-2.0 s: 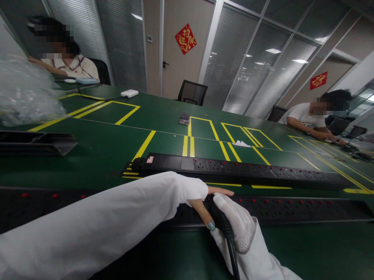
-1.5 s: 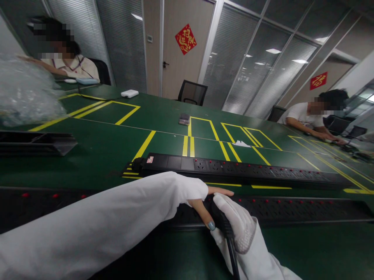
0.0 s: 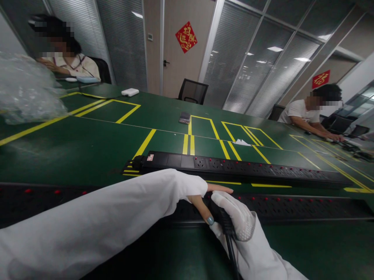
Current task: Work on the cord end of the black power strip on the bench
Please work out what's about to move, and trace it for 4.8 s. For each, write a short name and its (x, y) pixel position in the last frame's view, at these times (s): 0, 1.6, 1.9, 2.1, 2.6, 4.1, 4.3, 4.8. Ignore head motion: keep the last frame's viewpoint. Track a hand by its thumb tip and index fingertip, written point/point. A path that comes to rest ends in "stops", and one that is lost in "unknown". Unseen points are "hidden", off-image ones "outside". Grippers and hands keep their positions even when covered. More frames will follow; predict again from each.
long black power strip with red lights: (184, 212) (183, 214) (182, 210) (183, 211) (183, 212) (204, 213) (207, 214) (200, 214)
black plug with cord: (216, 209) (249, 201) (268, 201) (287, 200) (252, 207) (237, 213) (233, 208) (233, 207)
left hand: (209, 235)/(234, 196) (205, 224)/(232, 192) (204, 223)/(229, 190) (203, 224)/(229, 190) (205, 223)/(230, 192) (227, 231)/(249, 197) (232, 230)/(247, 196) (235, 233)/(248, 194)
right hand: (215, 218)/(216, 198) (232, 210)/(233, 193) unknown

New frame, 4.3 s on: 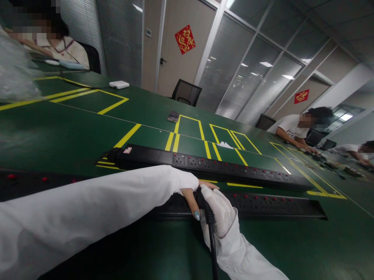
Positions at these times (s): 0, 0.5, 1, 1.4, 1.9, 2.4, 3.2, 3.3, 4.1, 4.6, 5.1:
long black power strip with red lights: (176, 205) (170, 206) (166, 209) (178, 198) (172, 236) outside outside outside outside outside outside
black plug with cord: (203, 201) (203, 200) (202, 199) (203, 199) (203, 225) (203, 225) outside outside outside outside (147, 272)
left hand: (196, 219)/(217, 191) (198, 222)/(219, 189) (196, 220)/(197, 188) (178, 220)/(167, 185) (167, 276)/(152, 225) outside/(101, 251) outside/(185, 237) outside/(187, 237) (144, 259)/(172, 234) (150, 227)/(168, 219) (142, 211)/(160, 200)

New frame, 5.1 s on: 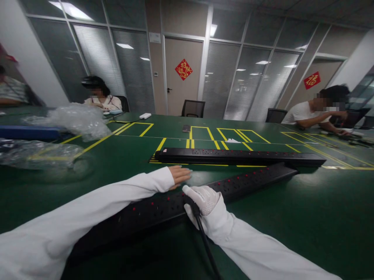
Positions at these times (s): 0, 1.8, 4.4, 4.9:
left hand: (181, 182)/(190, 176) (182, 186)/(181, 181) (179, 178)/(179, 172) (183, 179)/(176, 183)

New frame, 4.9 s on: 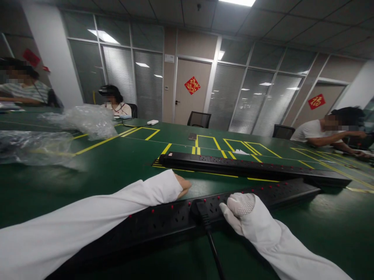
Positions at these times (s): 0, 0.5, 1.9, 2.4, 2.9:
left hand: (189, 185)/(181, 189) (185, 189)/(179, 190) (190, 196)/(186, 190) (189, 197)/(182, 194) (188, 199)/(180, 195)
right hand: (225, 203)/(237, 213) (246, 192)/(260, 208) (216, 213)/(211, 205) stops

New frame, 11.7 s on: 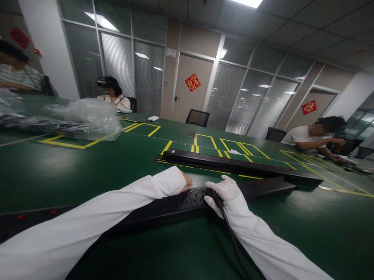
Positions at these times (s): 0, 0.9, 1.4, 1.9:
long black power strip with red lights: (178, 206) (178, 205) (190, 197) (198, 204)
left hand: (192, 187)/(192, 180) (191, 184)/(178, 185) unknown
right hand: (208, 196)/(207, 183) (211, 199)/(210, 181) (215, 202)/(215, 181) unknown

